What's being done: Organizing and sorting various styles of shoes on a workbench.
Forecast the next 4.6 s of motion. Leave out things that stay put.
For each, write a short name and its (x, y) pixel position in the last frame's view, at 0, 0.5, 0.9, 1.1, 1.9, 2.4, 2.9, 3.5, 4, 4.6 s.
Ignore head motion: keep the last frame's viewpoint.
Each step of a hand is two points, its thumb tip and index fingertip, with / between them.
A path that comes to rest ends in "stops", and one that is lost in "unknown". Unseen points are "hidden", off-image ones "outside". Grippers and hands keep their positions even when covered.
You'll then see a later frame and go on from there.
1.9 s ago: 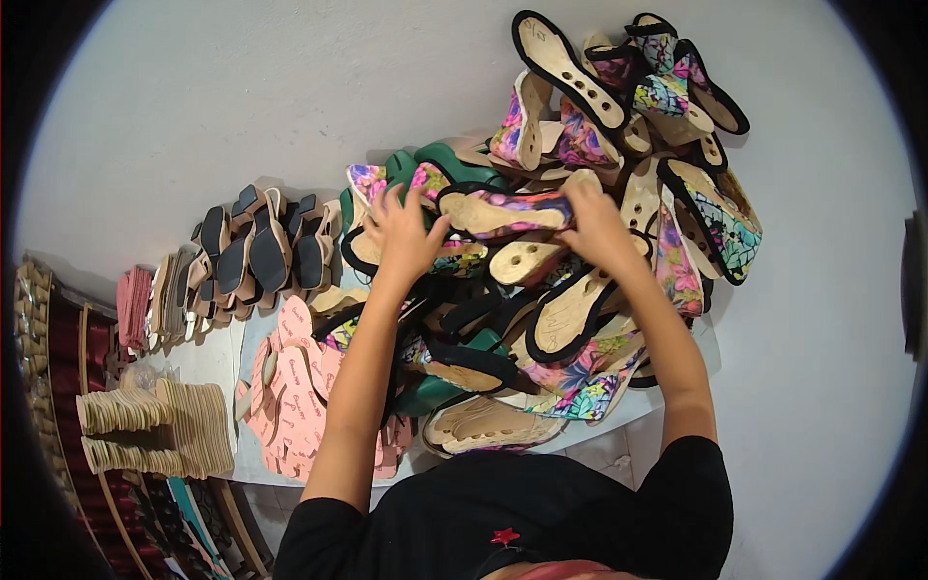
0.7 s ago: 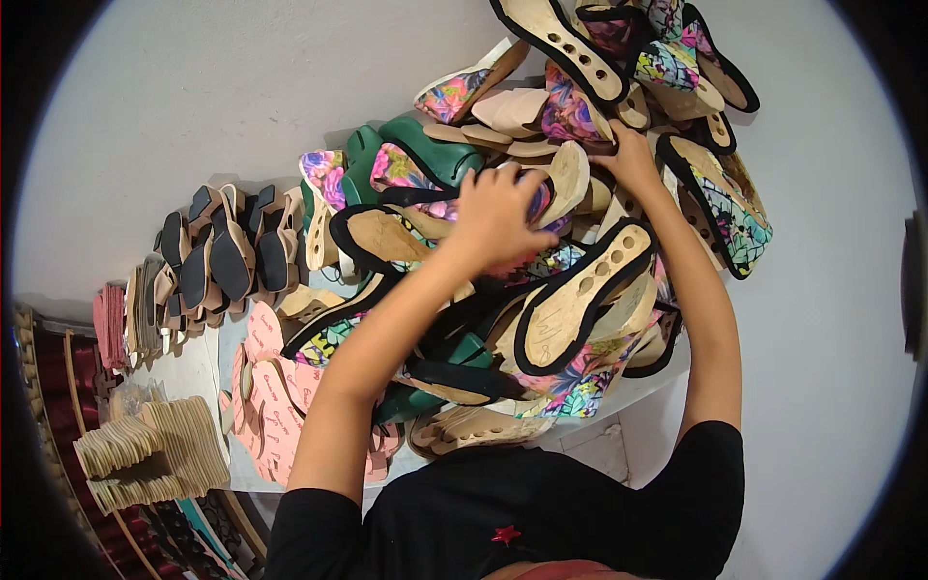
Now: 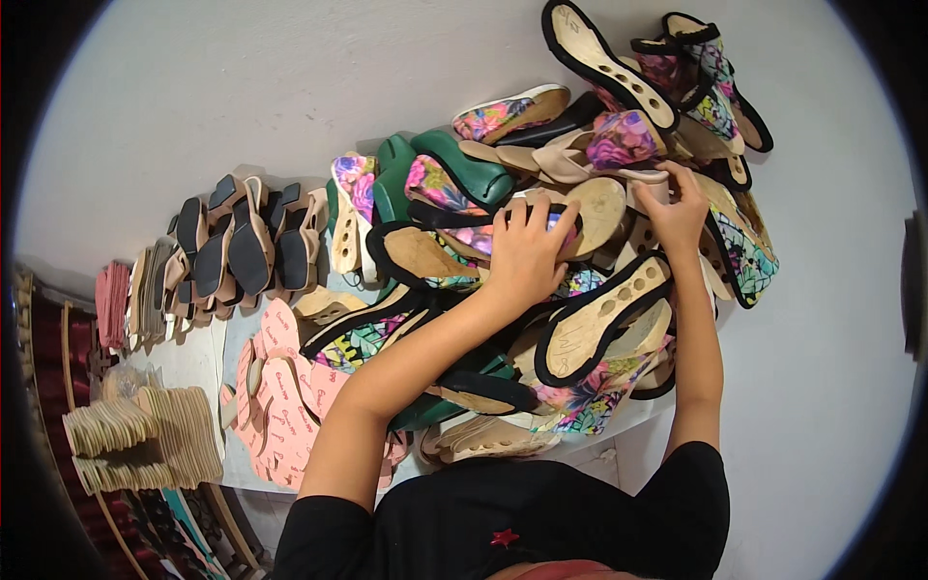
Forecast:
pink and blue floral wedge with black trim: (493, 229) (493, 242) (499, 260) stops
beige block-heel sandal: (597, 162) (619, 194) (438, 323) (360, 322) (292, 283) (264, 216) (286, 231) (283, 239) stops
left hand: (555, 257)/(570, 202) (522, 301)/(525, 236) (356, 307)/(396, 273) (340, 340)/(353, 304) (264, 301)/(236, 287) (281, 278)/(244, 259) (274, 284)/(249, 265) (291, 306)/(266, 291) (289, 332)/(276, 317) (375, 401)/(370, 367)
right hand: (639, 184)/(658, 166) (704, 176)/(709, 160) (582, 257)/(574, 172) (430, 235)/(432, 163) (269, 255)/(297, 208) (286, 233)/(271, 239) (303, 244)/(290, 244) (310, 263)/(299, 247) (365, 388)/(359, 365) (446, 433)/(449, 416)

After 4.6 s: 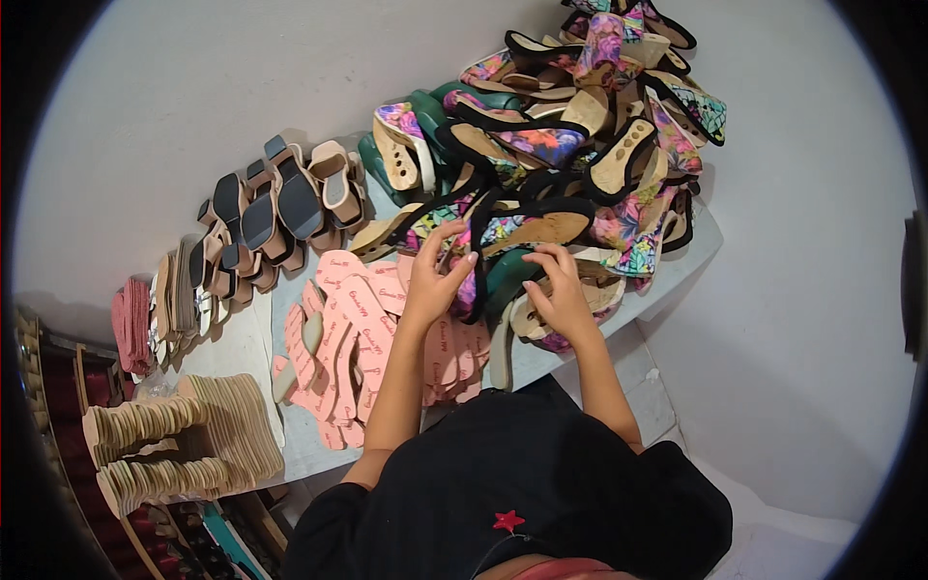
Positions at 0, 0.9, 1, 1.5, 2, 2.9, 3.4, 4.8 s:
purple floral wedge with black trim: (467, 268) (467, 268) (467, 268) (467, 268) (465, 269) (470, 253) (478, 238) (502, 99)
green shoe last: (508, 275) (508, 275) (508, 275) (508, 275) (508, 275) (508, 275) (515, 270) (557, 188)
multicolour mosaic wedge with white trim: (624, 260) (597, 263) (595, 262) (597, 258) (620, 261) stops
pink printed insole: (502, 348) (502, 348) (502, 348) (502, 348) (502, 348) (502, 348) (502, 348) (506, 309)
left hand: (470, 256)/(459, 229) (499, 295)/(482, 269) (500, 294)/(480, 269) (450, 333)/(432, 321) (443, 309)/(401, 270) (460, 299)/(460, 225) (493, 260)/(462, 225) (506, 332)/(500, 296)
right hand: (535, 281)/(535, 260) (613, 250)/(608, 236) (605, 260)/(600, 237) (597, 255)/(609, 250) (501, 315)/(507, 312) (492, 291)/(509, 301) (516, 244)/(528, 240) (566, 181)/(593, 168)

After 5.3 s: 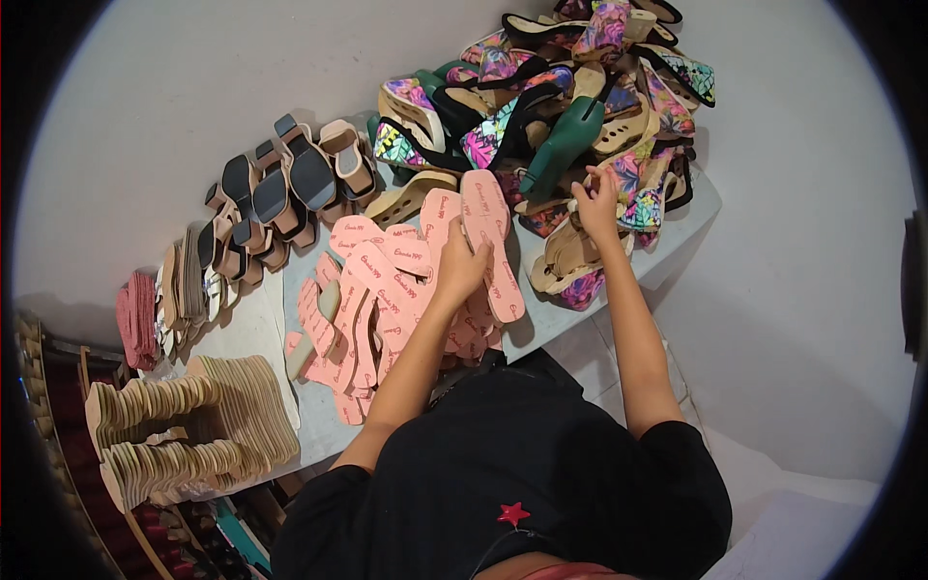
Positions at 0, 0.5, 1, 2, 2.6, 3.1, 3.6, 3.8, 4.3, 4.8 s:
pink printed insole: (492, 246) (463, 185) (467, 234) (468, 247) (468, 247) (468, 247) (467, 247) (462, 245) (465, 241) (416, 203)
large bunch of pink printed insoles: (399, 283) (399, 283) (399, 283) (399, 283) (399, 283) (418, 279) (430, 273) (429, 273) (433, 273) (425, 247)
left hand: (486, 240)/(465, 216) (465, 187)/(435, 171) (470, 266)/(435, 228) (318, 379)/(307, 380) (302, 360)/(304, 366) (381, 295)/(379, 303) (407, 293)/(397, 293) (400, 281)/(398, 275) (411, 295)/(392, 284) (382, 288)/(373, 272)
right hand: (575, 183)/(590, 168) (588, 123)/(594, 110) (536, 72)/(532, 50) (489, 280)/(494, 243) (483, 232)/(484, 252) (468, 244)/(478, 250) (486, 251)/(490, 252) (490, 251)/(488, 250) (497, 259)/(481, 256) (474, 244)/(466, 218)

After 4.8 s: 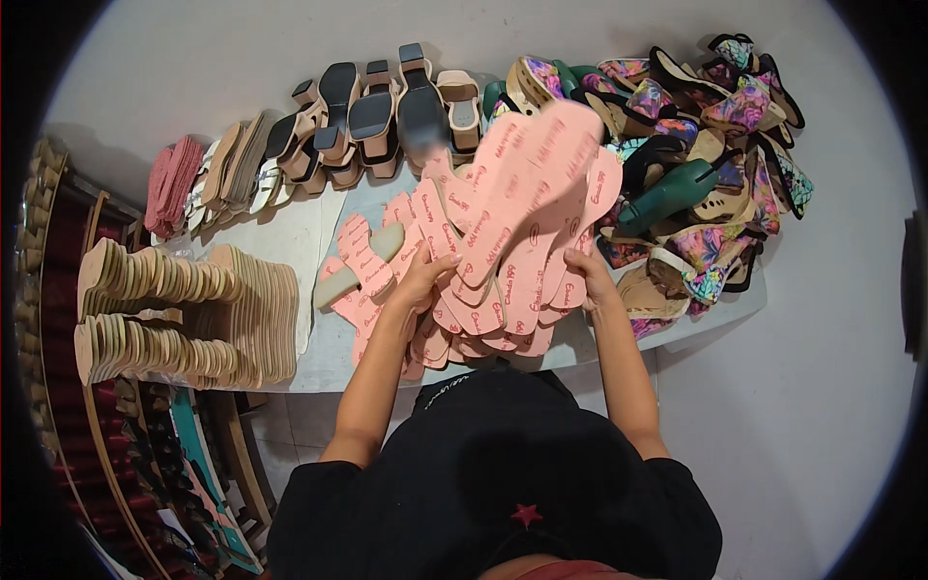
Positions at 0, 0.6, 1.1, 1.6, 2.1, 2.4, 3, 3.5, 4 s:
pink printed insole: (529, 188) (565, 17) (550, 54) stops
large bunch of pink printed insoles: (515, 232) (556, 74) (550, 97) stops
bunch of pink printed insoles: (377, 278) (377, 278) (377, 278) (377, 278) (427, 289) (435, 289) (440, 290) (435, 287) (443, 282)
left hand: (461, 255)/(453, 234) (517, 65)/(505, 65) (500, 96)/(473, 83) (356, 239)/(341, 229) (358, 276)/(339, 283) (357, 264)/(329, 259) (377, 265)/(371, 254) (388, 287)/(384, 283) (399, 281)/(395, 259)
right hand: (566, 251)/(563, 222) (610, 62)/(609, 62) (599, 120)/(620, 101) (537, 275)/(544, 265) (491, 294)/(502, 290) (489, 298)/(490, 291) (504, 284)/(495, 285) (480, 302)/(486, 281) (484, 297)/(488, 279)

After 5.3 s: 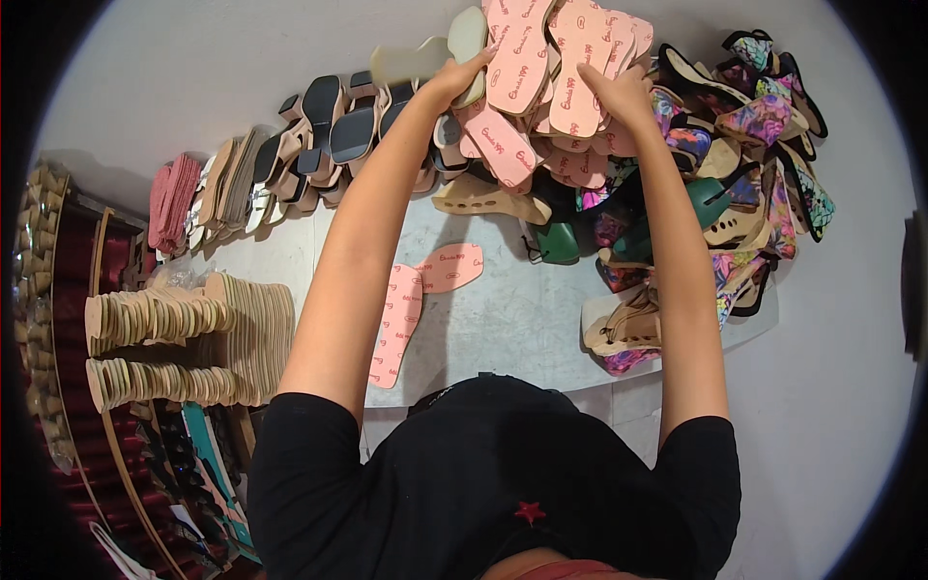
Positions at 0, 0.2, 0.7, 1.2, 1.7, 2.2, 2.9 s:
pink printed insole: (438, 271) (438, 271) (438, 271) (438, 271) (441, 282) (460, 286) (414, 315)
left hand: (489, 53)/(467, 67) (484, 53)/(458, 64) (425, 102)/(412, 85) (377, 202)/(355, 188) (407, 367)/(384, 339) (413, 359)/(390, 332) (398, 340)/(394, 323)
right hand: (579, 70)/(635, 74) (580, 68)/(648, 64) (545, 84)/(602, 51) (460, 281)/(461, 252) (459, 303)/(451, 257) (495, 293)/(479, 259) (424, 307)/(405, 293)

